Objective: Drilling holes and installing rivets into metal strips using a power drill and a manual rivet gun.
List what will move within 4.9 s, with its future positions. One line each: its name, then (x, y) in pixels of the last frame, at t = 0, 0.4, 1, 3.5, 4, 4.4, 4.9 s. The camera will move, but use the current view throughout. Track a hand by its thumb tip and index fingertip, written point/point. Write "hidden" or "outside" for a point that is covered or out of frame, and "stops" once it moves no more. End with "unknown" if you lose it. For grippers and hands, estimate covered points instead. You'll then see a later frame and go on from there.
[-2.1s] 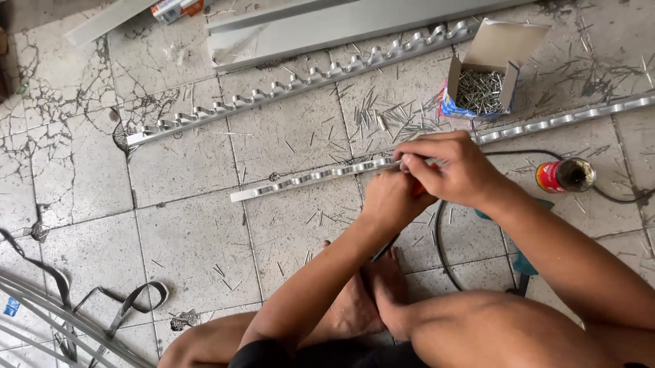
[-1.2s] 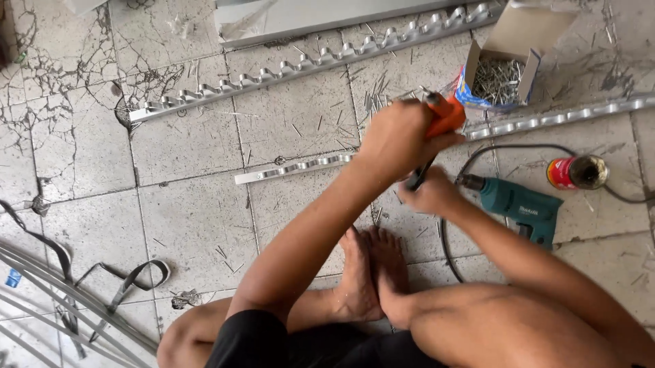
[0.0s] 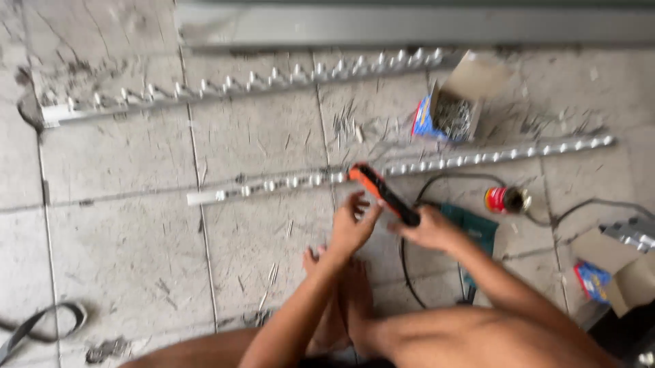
orange and black rivet gun: (382, 192) (381, 223) (388, 225) hidden hidden hidden (397, 207)
left hand: (376, 199)/(363, 194) (344, 187)/(368, 195) (346, 188)/(370, 198) outside outside (339, 225)/(332, 208) (370, 181)/(387, 185)
right hand: (391, 230)/(409, 229) (407, 260)/(418, 258) (411, 268)/(423, 266) unknown

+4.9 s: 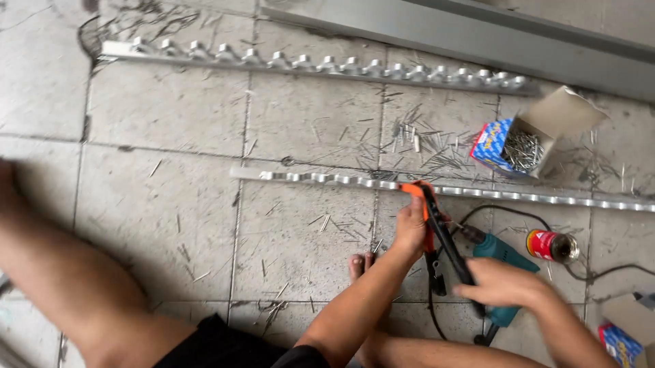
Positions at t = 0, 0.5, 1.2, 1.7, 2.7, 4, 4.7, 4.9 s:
orange and black rivet gun: (434, 230) (436, 224) (453, 236) (446, 218) (438, 225) (447, 261) stops
teal power drill: (501, 258) (501, 258) (501, 258) (501, 258) (501, 258) (501, 258) (521, 266) (562, 263)
left hand: (412, 195)/(429, 203) (413, 192)/(435, 211) (421, 187)/(442, 199) (421, 186)/(449, 205) (419, 191)/(441, 209) (379, 202)/(389, 188) (387, 197)/(396, 186) (381, 195)/(388, 182)
right hand: (463, 285)/(473, 283) (438, 281)/(454, 283) (468, 281)/(482, 284) (439, 270)/(453, 274) (428, 277)/(433, 273) (502, 295)/(514, 281) (534, 290)/(524, 281) (581, 300)/(605, 269)

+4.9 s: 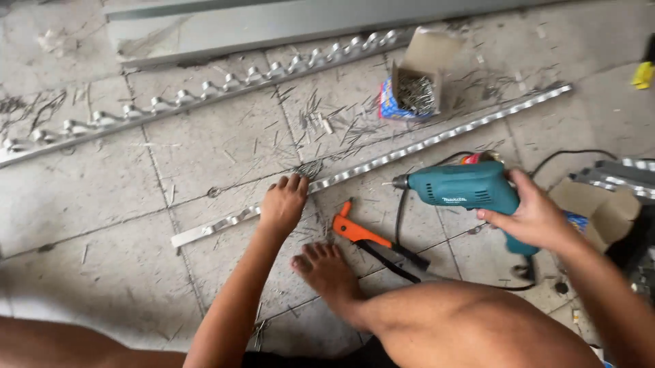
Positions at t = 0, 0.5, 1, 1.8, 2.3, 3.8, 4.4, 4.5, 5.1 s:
orange and black rivet gun: (370, 240) (370, 240) (370, 240) (370, 240) (370, 240) (370, 240) (370, 240) (370, 240) (366, 220)
teal power drill: (466, 190) (376, 168) (384, 179) (383, 178) (362, 167) (368, 180) (451, 186) (445, 195) (440, 192)
left hand: (300, 194)/(301, 181) (303, 195)/(307, 182) (297, 198)/(307, 187) (297, 199)/(310, 186) (296, 200)/(306, 187) (299, 199)/(307, 185) (316, 203)/(307, 175) (316, 208)/(301, 188) (337, 248)/(329, 241)
right hand: (486, 216)/(495, 182) (323, 269)/(303, 249) (322, 274)/(309, 261) (296, 269)/(310, 257) (297, 271)/(308, 257) (315, 274)/(311, 253) (322, 267)/(311, 257) (324, 266)/(313, 256) (389, 235)/(385, 212)

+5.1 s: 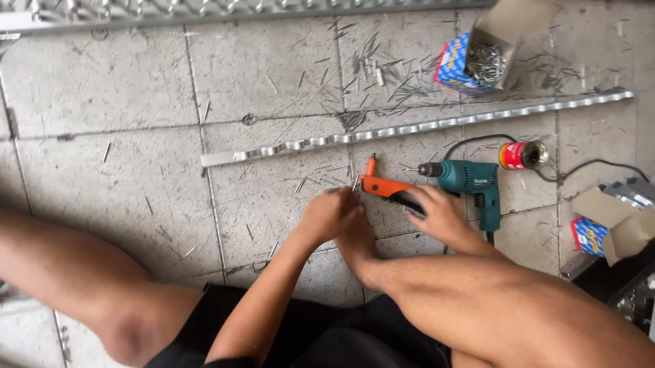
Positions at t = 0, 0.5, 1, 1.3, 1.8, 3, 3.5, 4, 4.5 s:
orange and black rivet gun: (394, 191) (383, 197) (366, 197) (373, 183) (390, 182) (377, 117) (399, 120) (395, 160) (393, 158)
left hand: (360, 212)/(351, 204) (369, 226)/(349, 220) (380, 214)/(358, 195) (391, 195)/(369, 178) (386, 198)/(371, 183) (411, 132)/(370, 119) (416, 140)/(390, 121) (370, 172)/(357, 153) (352, 170)/(338, 137)
right hand: (410, 212)/(413, 188) (403, 225)/(405, 207) (470, 81)/(465, 74) (480, 71)/(472, 59) (511, 80)/(507, 79) (373, 182)/(369, 162) (360, 197)/(353, 184) (404, 188)/(405, 211) (408, 178)/(404, 203)

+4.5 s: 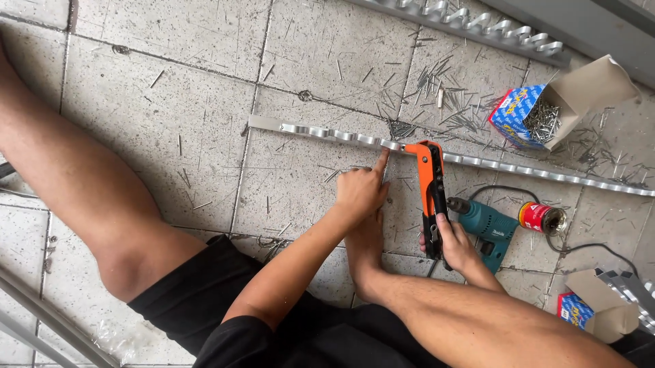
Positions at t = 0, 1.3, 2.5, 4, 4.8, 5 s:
orange and black rivet gun: (431, 189) (437, 193) (444, 207) (437, 202) (434, 210) (433, 205)
left hand: (385, 187)/(383, 151) (427, 142)/(436, 162) (425, 154)/(435, 164) (420, 157)/(440, 164) (429, 169)/(437, 187) (424, 166)/(443, 185)
right hand: (438, 213)/(424, 236) (459, 248)/(452, 235) (459, 258)/(462, 256) (424, 240)/(433, 243) (416, 244)/(428, 223) (419, 241)/(427, 227)

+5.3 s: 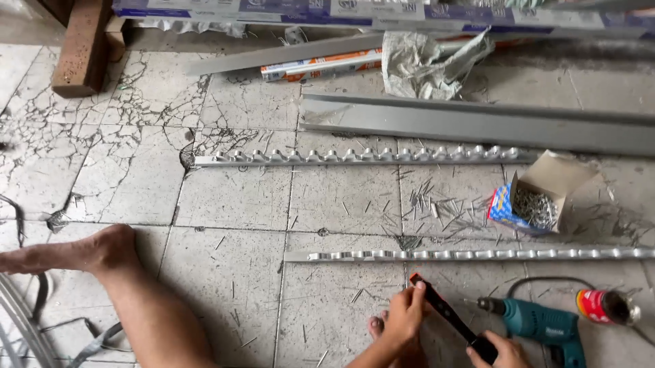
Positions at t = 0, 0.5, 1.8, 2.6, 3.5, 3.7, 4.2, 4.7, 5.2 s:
orange and black rivet gun: (446, 313) (449, 329) (442, 327) (442, 327) (442, 327) (442, 327) (442, 327) (442, 327) (424, 311)
teal power drill: (540, 323) (540, 323) (480, 298) (443, 264) (431, 258) (432, 257) (481, 260) (521, 318) (511, 311)
left hand: (420, 284)/(425, 299) (404, 275)/(399, 246) (393, 279)/(392, 271) (388, 270)/(390, 263) (380, 269)/(386, 263) (385, 273)/(386, 262) (393, 272)/(386, 251) (416, 309)/(405, 286) (402, 320)/(400, 313)
right hand: (470, 351)/(479, 339) (391, 347)/(389, 331) (395, 348)/(383, 333) (372, 332)/(382, 329) (367, 352)/(359, 318) (371, 352)/(354, 313) (516, 293)/(498, 246) (538, 342)/(525, 335) (448, 342)/(445, 309)

